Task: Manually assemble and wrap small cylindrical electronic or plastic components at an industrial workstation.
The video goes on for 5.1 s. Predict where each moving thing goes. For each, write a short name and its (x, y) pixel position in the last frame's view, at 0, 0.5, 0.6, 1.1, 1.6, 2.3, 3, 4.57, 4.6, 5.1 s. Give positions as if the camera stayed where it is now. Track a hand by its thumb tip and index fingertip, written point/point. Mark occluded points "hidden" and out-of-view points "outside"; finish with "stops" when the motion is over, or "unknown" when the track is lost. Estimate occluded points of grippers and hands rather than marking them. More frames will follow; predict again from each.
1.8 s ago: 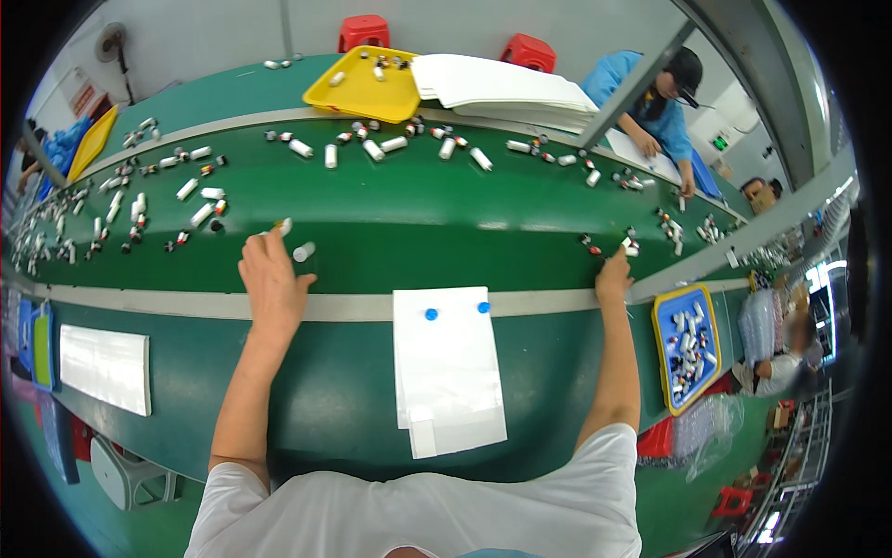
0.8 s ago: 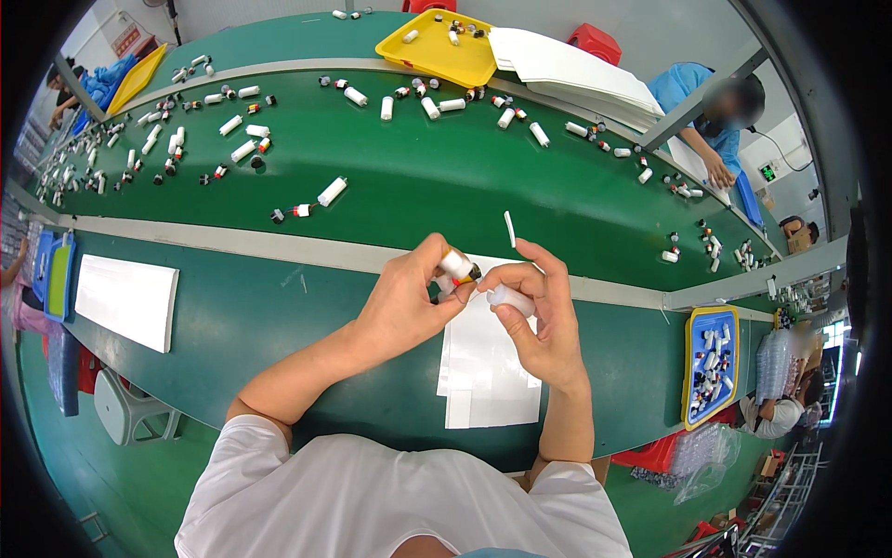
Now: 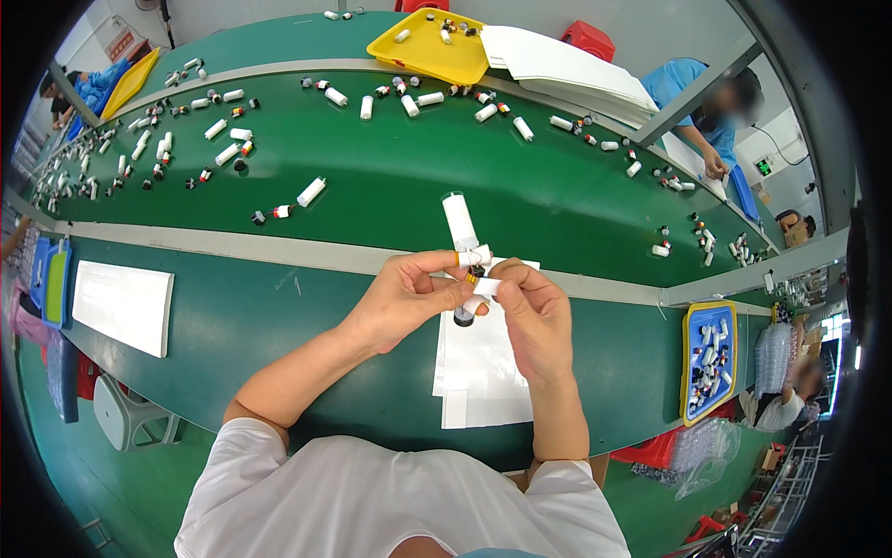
white cylinder component with wired caps: (461, 234) (483, 328) (502, 344) (303, 168) stops
white cylinder component with wired caps: (662, 248) (662, 248) (662, 248) (662, 248) (662, 248) (662, 248) (644, 244) (575, 274) (575, 274) (569, 279)
left hand: (471, 291)/(487, 267) (474, 291)/(489, 286) (468, 310)/(478, 299) (457, 414)/(479, 339) (461, 422)/(477, 358) (475, 426)/(482, 360) (478, 414)/(489, 356) (527, 286)/(536, 268) (527, 286)/(536, 267) (532, 276)/(542, 273)
right hand: (502, 286)/(499, 288) (482, 299)/(492, 292) (486, 311)/(492, 297) (470, 411)/(468, 387) (463, 422)/(468, 392) (511, 384)/(519, 380) (637, 254)/(646, 211) (576, 280)/(648, 251) (577, 280)/(649, 253) (566, 285)/(629, 272)

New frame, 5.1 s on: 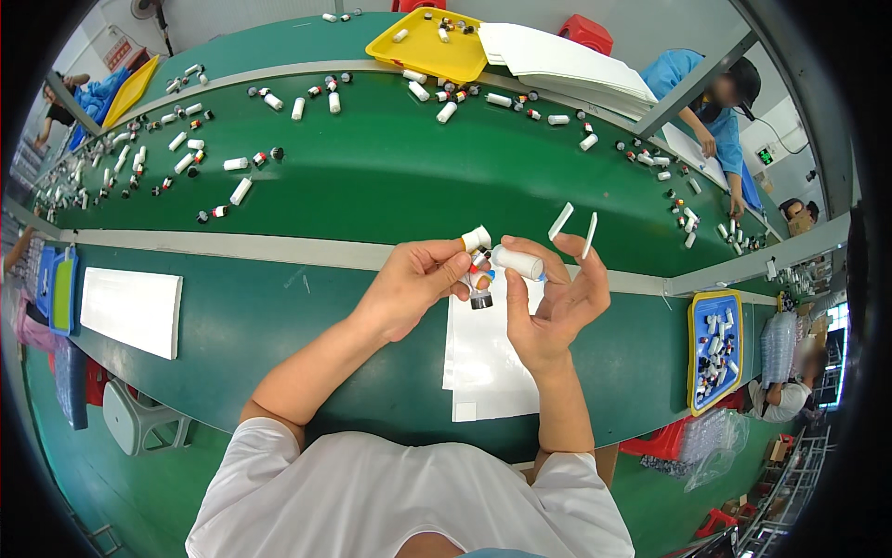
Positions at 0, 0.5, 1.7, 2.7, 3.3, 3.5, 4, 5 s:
white cylinder component with wired caps: (513, 262) (525, 234) (460, 222) (364, 183) stops
white cylinder component with wired caps: hidden hidden hidden (639, 209) (605, 333) (588, 345) (552, 354) (550, 330)
left hand: (471, 261)/(487, 257) (499, 277)/(516, 266) (445, 237)/(432, 219) (476, 268)/(478, 228) (518, 300)/(534, 282) (546, 362)/(556, 349) (508, 347)/(506, 336) (527, 342)/(535, 342)
right hand: (512, 269)/(581, 248) (556, 265)/(612, 231) (503, 260)/(540, 206) (633, 206)/(650, 193) (607, 333)/(628, 296) (610, 353)/(614, 296) (558, 362)/(582, 301) (568, 332)/(587, 274)

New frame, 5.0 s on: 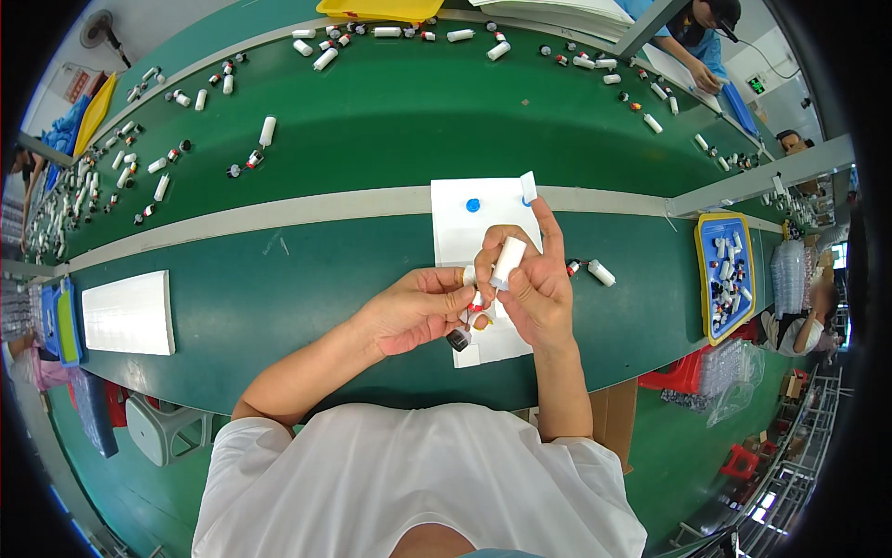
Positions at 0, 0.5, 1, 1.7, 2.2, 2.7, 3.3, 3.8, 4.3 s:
white cylinder component with wired caps: (505, 269) (483, 243) (485, 323) (291, 146) stops
white cylinder component with wired caps: (598, 272) (598, 272) (598, 272) (598, 272) (598, 272) (598, 272) (603, 267) (539, 257) (536, 253)
left hand: (471, 286)/(486, 285) (476, 299)/(490, 274) (476, 329)/(482, 327) (432, 287)/(455, 259) (460, 329)/(482, 289) (460, 326)/(479, 290) (468, 317)/(486, 285) (495, 258)/(498, 235) (492, 247)/(506, 241)
right hand: (516, 271)/(539, 194) (507, 292)/(503, 300) (480, 325)/(492, 320) (488, 348)/(483, 330) (485, 362)/(484, 349) (490, 368)/(484, 354) (606, 268)/(634, 230) (535, 268)/(598, 199) (535, 260)/(570, 201)

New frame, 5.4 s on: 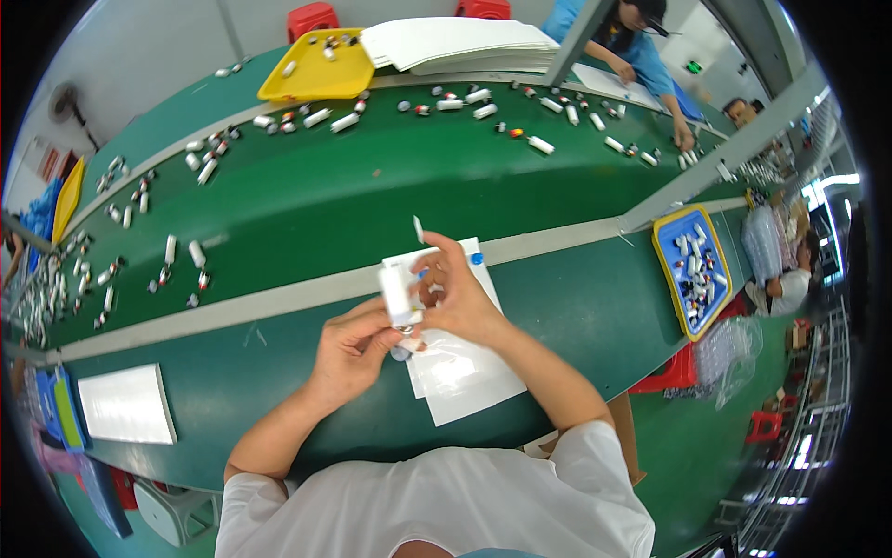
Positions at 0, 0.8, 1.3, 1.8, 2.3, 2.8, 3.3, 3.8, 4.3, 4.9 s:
white cylinder component with wired caps: (397, 300) (289, 251) (247, 230) stops
white cylinder component with orange-banded cap: (537, 142) (433, 245) (443, 353) (451, 336) (467, 345) (489, 328) (454, 291) (471, 313) (440, 329) (276, 202)
left hand: (400, 333)/(411, 317) (342, 270)/(330, 226) (411, 328)/(393, 319) (435, 352)/(425, 340) (455, 348)/(445, 329) (463, 350)/(481, 344) (469, 340)/(473, 312) (479, 349)/(482, 337) (452, 345)/(458, 325) (480, 305)/(461, 266)
right hand: (406, 326)/(424, 237) (394, 254)/(393, 191) (432, 355)/(439, 292) (456, 322)/(455, 275) (470, 350)/(464, 283) (491, 330)/(480, 257) (498, 343)/(502, 329) (485, 339)/(497, 337) (495, 289)/(495, 271) (511, 255)/(511, 259)

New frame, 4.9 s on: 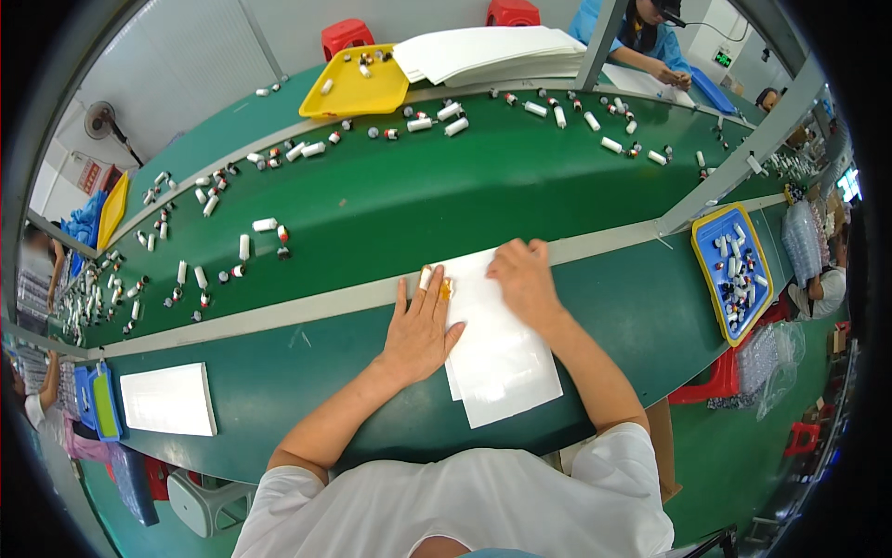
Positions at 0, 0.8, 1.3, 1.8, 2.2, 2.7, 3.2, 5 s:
glossy, nearly empty label backing sheets: (495, 338) (500, 320) (705, 372) hidden hidden hidden hidden hidden
full white label sheets: (167, 399) (167, 399) (167, 399) (167, 399) (171, 401) (380, 334) (515, 283) (553, 332)
left hand: (462, 325)/(444, 284) (478, 341)/(459, 301) (371, 341)/(360, 322) (222, 404)/(202, 389) (218, 404)/(210, 408) (351, 409)/(325, 388) (440, 222)/(403, 161) (587, 338)/(578, 298)
right hand: (497, 271)/(497, 276) (553, 267)/(559, 266) (704, 373)/(707, 368) (685, 308)/(687, 300) (690, 295)/(693, 285) (546, 342)/(570, 250) (542, 361)/(534, 340) (563, 259)/(566, 246)

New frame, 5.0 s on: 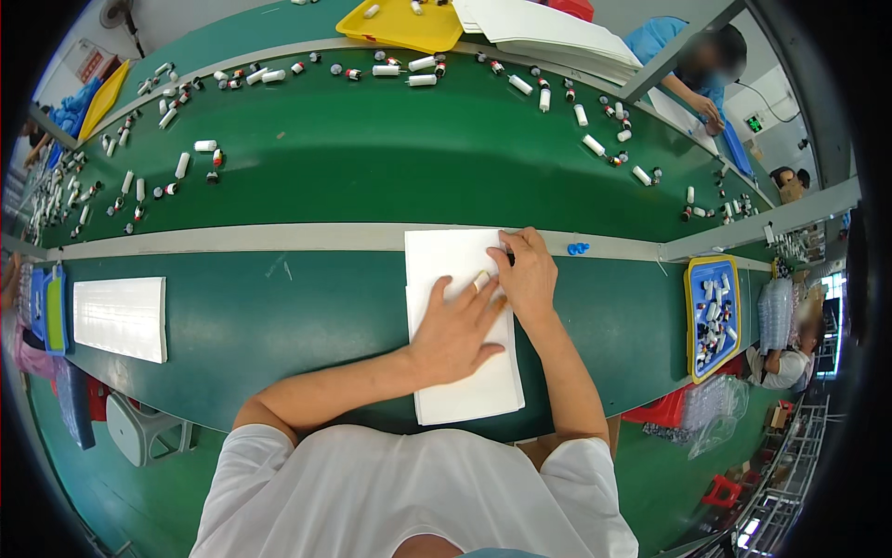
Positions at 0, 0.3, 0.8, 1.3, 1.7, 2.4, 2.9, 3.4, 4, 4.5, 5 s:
white cylinder component with wired caps: (596, 146) (596, 146) (596, 146) (596, 146) (596, 146) (561, 225) (558, 227) (560, 225) (539, 203) (527, 237) (419, 159)
white cylinder component with wired caps: (643, 176) (643, 176) (643, 176) (643, 176) (643, 176) (643, 176) (643, 176) (643, 176) (643, 176) (643, 176) (582, 197)
full white label sheets: (461, 326) (484, 322) stops
left hand: (499, 344)/(500, 297) (497, 326)/(487, 273) (504, 326)/(492, 274) (508, 325)/(497, 271) (507, 320)/(502, 270) (516, 259)/(523, 226) (505, 241)/(501, 214) (529, 263)/(541, 256) (526, 256)/(536, 229) (491, 230)/(492, 212) (502, 225)/(518, 189)
right hand: (498, 249)/(507, 236) (498, 248)/(507, 237) (505, 251)/(505, 242) (541, 191)/(540, 177) (569, 162)/(586, 128) (552, 236)/(578, 178) (553, 233)/(570, 186) (556, 230)/(600, 181) (539, 247)/(554, 205) (566, 185)/(569, 163) (566, 215)/(561, 198)

